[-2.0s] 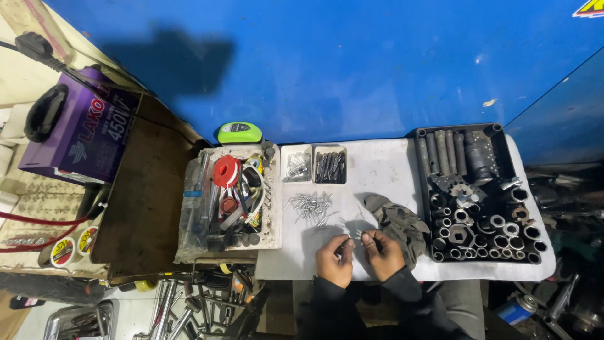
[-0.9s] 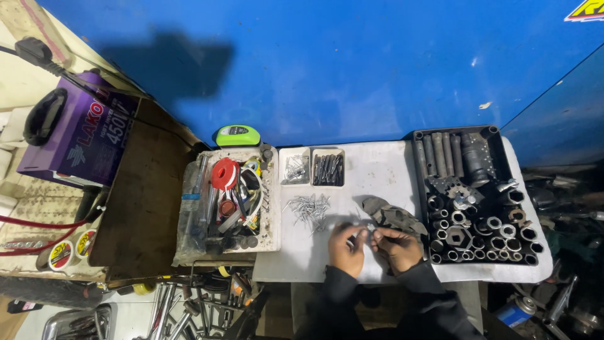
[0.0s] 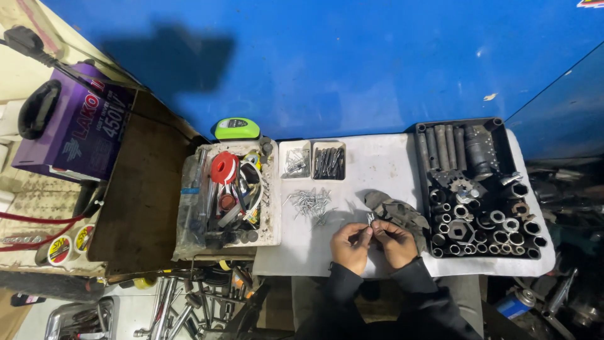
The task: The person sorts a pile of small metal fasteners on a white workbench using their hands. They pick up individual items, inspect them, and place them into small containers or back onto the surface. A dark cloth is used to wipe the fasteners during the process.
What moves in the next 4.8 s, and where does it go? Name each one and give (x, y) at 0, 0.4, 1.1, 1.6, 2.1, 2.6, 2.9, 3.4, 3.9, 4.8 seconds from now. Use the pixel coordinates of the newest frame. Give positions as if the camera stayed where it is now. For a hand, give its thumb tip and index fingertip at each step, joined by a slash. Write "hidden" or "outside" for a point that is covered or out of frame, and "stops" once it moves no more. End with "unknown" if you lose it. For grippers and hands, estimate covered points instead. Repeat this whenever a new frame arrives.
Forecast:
dark grey cloth: (399, 214) (399, 214) (399, 214) (383, 220) (356, 227) (356, 224) (361, 224) (372, 228) stops
small bunch of silver rivets: (370, 220) (368, 228) (350, 226) (355, 230) (365, 243) (364, 235) (364, 230) (363, 222) (298, 174) hidden
left hand: (369, 230)/(367, 228) (371, 234)/(367, 226) (355, 230)/(358, 228) (353, 236)/(358, 234) (353, 248)/(356, 250) (355, 243)/(360, 241) (359, 245)/(367, 235) (357, 233)/(360, 229) (302, 182)/(301, 177) (329, 231)/(319, 221)
right hand: (373, 224)/(372, 229) (373, 229)/(372, 233) (360, 246)/(355, 237) (385, 228)/(392, 224) (368, 247)/(365, 232) (369, 236)/(369, 226) (376, 228)/(375, 229) (368, 238)/(369, 219) (381, 219)/(381, 224) (385, 222)/(400, 213)

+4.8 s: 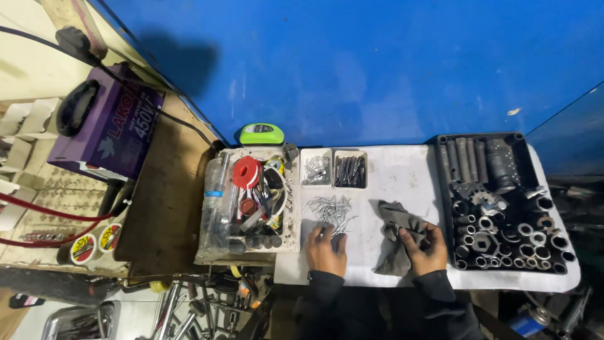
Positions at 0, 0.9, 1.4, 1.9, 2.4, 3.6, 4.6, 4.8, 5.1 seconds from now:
dark grey cloth: (397, 235) (387, 191) stops
pile of silver rivets: (330, 213) (337, 217) (341, 219) (342, 217) (339, 221) (342, 216) stops
left hand: (345, 239)/(335, 229) (315, 236)/(307, 223) (328, 237)/(328, 219) (337, 231)/(334, 224) (340, 234)/(332, 217) (321, 225)/(320, 216) (323, 221)/(321, 215) stops
right hand: (402, 235)/(418, 227) (314, 229)/(305, 209) (365, 225)/(357, 214) (349, 231)/(365, 214) (350, 222)/(353, 217) (372, 223)/(372, 220) (376, 218)/(367, 206) (365, 233)/(374, 226) (370, 228)/(371, 225)

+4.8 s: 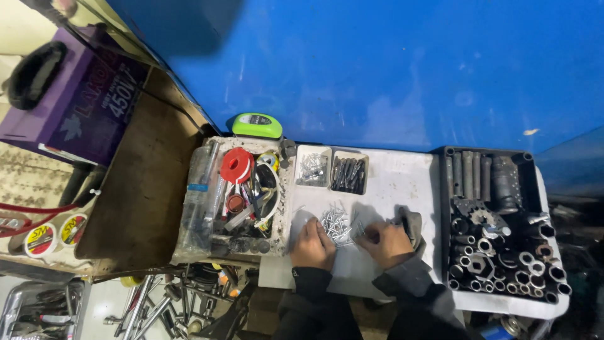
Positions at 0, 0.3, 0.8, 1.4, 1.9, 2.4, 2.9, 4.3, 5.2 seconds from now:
left hand: (319, 228)/(316, 221) (319, 228)/(316, 220) (319, 227)/(317, 220) (319, 224)/(317, 221) (320, 223)/(317, 220) (321, 223)/(318, 221) (322, 223)/(318, 220) (340, 240)/(341, 239) (345, 243)/(336, 231)
right hand: (359, 241)/(369, 234) (366, 237)/(366, 233) (374, 223)/(375, 220) (371, 226)/(366, 225) (365, 232)/(365, 228) (361, 232)/(361, 228) (366, 238)/(367, 232) (347, 241)/(343, 240) (346, 242)/(344, 237)

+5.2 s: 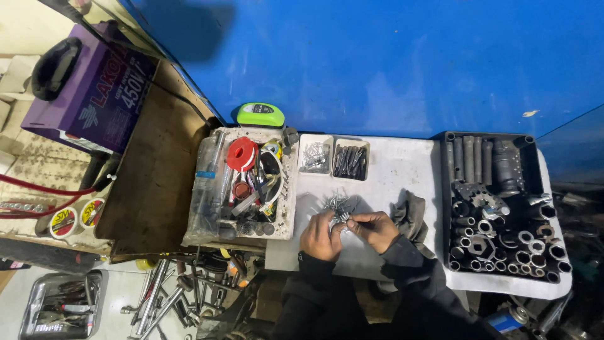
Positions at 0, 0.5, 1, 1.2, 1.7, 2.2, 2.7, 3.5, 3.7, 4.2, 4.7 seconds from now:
small bunch of silver rivets: (343, 217) (344, 217) (339, 217) (338, 217) (336, 185) hidden hidden hidden hidden hidden hidden
left hand: (346, 223)/(337, 212) (345, 223)/(340, 210) (339, 222)/(335, 212) (338, 221)/(334, 211) (330, 221)/(326, 202) (318, 219)/(320, 209) (318, 220)/(320, 211) (324, 217)/(325, 213) stops
right hand: (348, 224)/(345, 220) (347, 222)/(344, 219) (341, 224)/(339, 218) (341, 223)/(337, 219) (342, 194)/(339, 192) (343, 201)/(342, 197) (330, 210)/(348, 204) (364, 222)/(365, 200) (367, 228)/(381, 199) (365, 220)/(365, 207) (362, 217)/(365, 210)

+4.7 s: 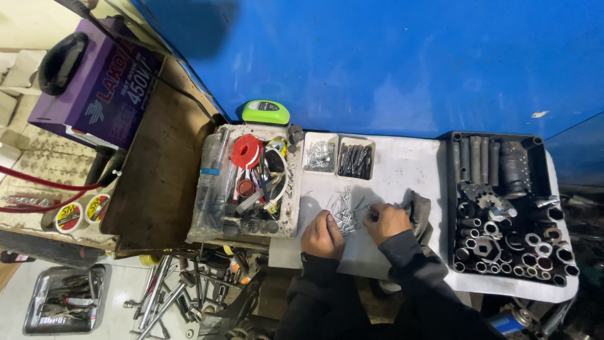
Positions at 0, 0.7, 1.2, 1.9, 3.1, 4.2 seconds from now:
left hand: (329, 217)/(330, 214) (332, 217)/(330, 213) (334, 225)/(330, 223) (334, 230)/(332, 231) (334, 227)/(333, 227) (333, 227)/(333, 225)
right hand: (367, 218)/(370, 211) (333, 164)/(340, 156) (314, 199)/(315, 195) (332, 205)/(333, 210) (369, 227)/(381, 226) (379, 225)/(377, 216)

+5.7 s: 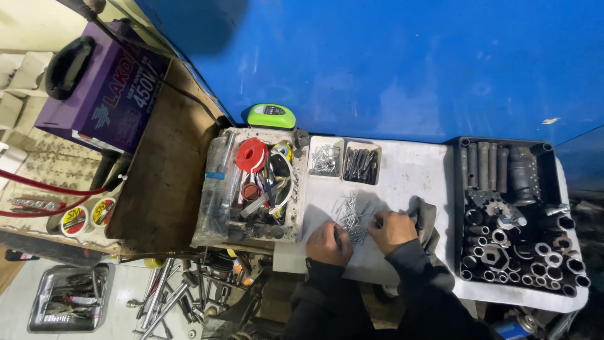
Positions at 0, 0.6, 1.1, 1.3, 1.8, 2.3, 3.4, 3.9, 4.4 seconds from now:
right hand: (371, 228)/(376, 222) (351, 168)/(355, 155) (362, 224)/(357, 217) (358, 221)/(355, 218) (356, 209)/(352, 206) (342, 171)/(338, 158) (346, 211)/(354, 201) (380, 219)/(381, 211) (378, 233)/(377, 224)

